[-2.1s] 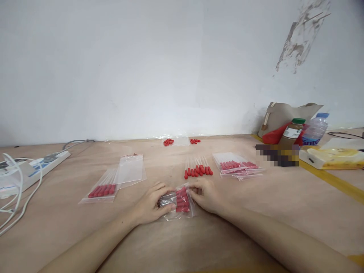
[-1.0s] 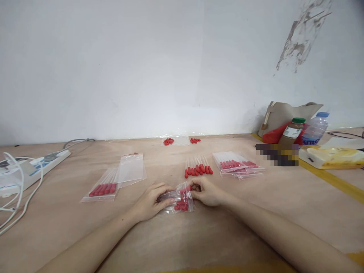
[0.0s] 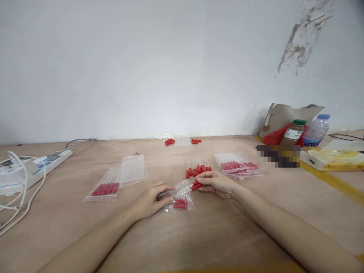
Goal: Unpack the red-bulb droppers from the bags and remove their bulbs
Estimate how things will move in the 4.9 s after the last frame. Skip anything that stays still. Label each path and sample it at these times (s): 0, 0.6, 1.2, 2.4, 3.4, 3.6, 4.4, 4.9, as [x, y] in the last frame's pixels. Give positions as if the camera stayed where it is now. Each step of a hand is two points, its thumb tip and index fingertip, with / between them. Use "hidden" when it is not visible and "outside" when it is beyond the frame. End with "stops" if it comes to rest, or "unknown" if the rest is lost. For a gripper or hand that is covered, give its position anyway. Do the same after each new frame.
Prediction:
clear zip bag: [176, 198] [172, 201] [172, 201] [175, 198] [176, 205] [169, 207] [163, 205] [130, 170]
bunch of red-bulb droppers: [192, 186] [187, 157] [183, 167] stops
bunch of red-bulb droppers: [176, 204] [177, 205] [177, 205] [179, 203] [215, 174] [213, 151] [191, 167] hidden
left hand: [174, 198]/[176, 191] [171, 170]/[171, 167] [186, 165]/[182, 168] [178, 208]/[184, 192] [172, 220]/[182, 201] [166, 205]/[172, 193] [159, 191]/[154, 193] [121, 164]/[118, 163]
right hand: [198, 179]/[197, 178] [188, 159]/[184, 158] [179, 172]/[180, 168] [188, 211]/[183, 200] [221, 167]/[218, 164] [220, 148]/[217, 145] [191, 172]/[184, 168] [206, 184]/[201, 183]

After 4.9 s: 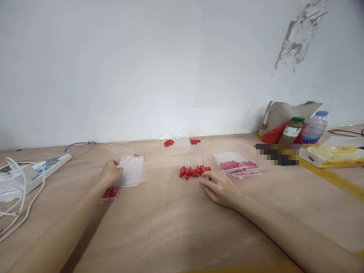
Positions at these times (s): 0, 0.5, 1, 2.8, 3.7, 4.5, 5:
clear zip bag: [110, 193] [96, 196] [142, 239] [181, 212] [177, 213] [177, 215] [175, 211]
left hand: [120, 167]/[117, 166] [102, 183]/[91, 193] [141, 223]/[143, 218] [193, 196]/[203, 195] [188, 192]/[191, 198] [193, 196]/[195, 199] [183, 189]/[190, 196]
right hand: [205, 185]/[200, 184] [207, 188]/[202, 187] [206, 188]/[201, 189] [194, 200]/[197, 186] [200, 197]/[200, 202] [199, 200]/[198, 203] [200, 201]/[198, 206]

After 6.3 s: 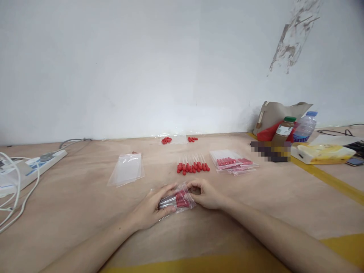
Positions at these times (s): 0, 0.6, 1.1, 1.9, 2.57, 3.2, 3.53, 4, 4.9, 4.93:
bunch of red-bulb droppers: [179, 196] [179, 194] [189, 189] [199, 153] [194, 162] [204, 158] [202, 163] stops
left hand: [173, 209]/[176, 185] [173, 206]/[176, 187] [174, 205]/[178, 190] [168, 213]/[177, 193] unknown
right hand: [184, 196]/[181, 193] [185, 198]/[184, 195] [195, 192]/[194, 184] [202, 157]/[201, 154] [194, 166]/[187, 165] [206, 157]/[202, 156] [203, 165]/[200, 164] [206, 172]/[206, 162] [194, 188]/[193, 190] [192, 193]/[191, 196]

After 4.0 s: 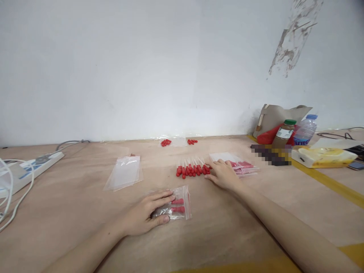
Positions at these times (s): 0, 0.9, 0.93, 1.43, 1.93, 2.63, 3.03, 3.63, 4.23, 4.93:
clear zip bag: [172, 204] [172, 205] [172, 205] [171, 205] [172, 204] [153, 208] [133, 180] [126, 172] [120, 181] [120, 181]
clear zip bag: hidden hidden hidden hidden [236, 163] [236, 163] [236, 163] [236, 163] [235, 164] [206, 208]
bunch of red-bulb droppers: [174, 206] [173, 207] [173, 206] [174, 208] [184, 203] [193, 157] [175, 168] [172, 173] stops
right hand: [206, 175]/[206, 165] [194, 192]/[193, 195] [192, 198]/[191, 201] [183, 217]/[182, 209] [189, 211]/[188, 204] [201, 156]/[198, 152] [172, 173]/[168, 170] [169, 178]/[172, 174] [227, 162]/[235, 159] [199, 220]/[195, 215]

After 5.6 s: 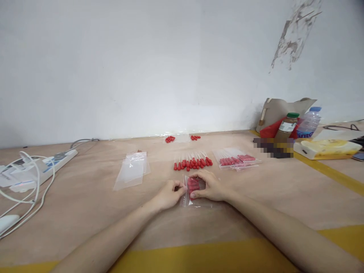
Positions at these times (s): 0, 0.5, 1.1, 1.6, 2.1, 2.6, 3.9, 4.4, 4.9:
clear zip bag: [200, 192] [198, 195] [197, 199] [198, 199] [194, 189] [192, 189] [194, 190] [191, 189] [189, 190]
bunch of red-bulb droppers: [197, 196] [193, 198] [193, 200] [193, 199] [187, 193] [187, 193] [183, 192] [177, 191] [162, 184]
bunch of red-bulb droppers: [197, 184] [192, 190] [192, 194] [193, 193] [187, 183] stops
left hand: [190, 188]/[186, 197] [186, 191]/[180, 198] [183, 189]/[177, 197] [180, 186]/[176, 193] [172, 188]/[177, 186] [181, 192]/[182, 191] [178, 190]/[182, 190] [177, 192]/[179, 193] [158, 186]/[159, 182]
right hand: [192, 198]/[190, 179] [188, 183]/[178, 186] [186, 187]/[182, 192] [187, 184]/[184, 190] [202, 194]/[202, 187] [202, 190]/[201, 184] stops

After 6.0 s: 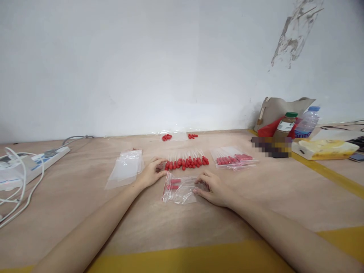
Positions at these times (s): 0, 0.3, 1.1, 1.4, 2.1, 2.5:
bunch of red-bulb droppers: [180, 184] [179, 184] [178, 186] [176, 186] [165, 185] [133, 168]
left hand: [170, 171]/[169, 162] [169, 170]/[167, 161] [174, 190]/[174, 186] [174, 190]/[173, 186] [161, 183]/[161, 182] [129, 167]/[127, 164]
right hand: [196, 191]/[196, 185] [196, 191]/[196, 186] [197, 193]/[189, 181] stops

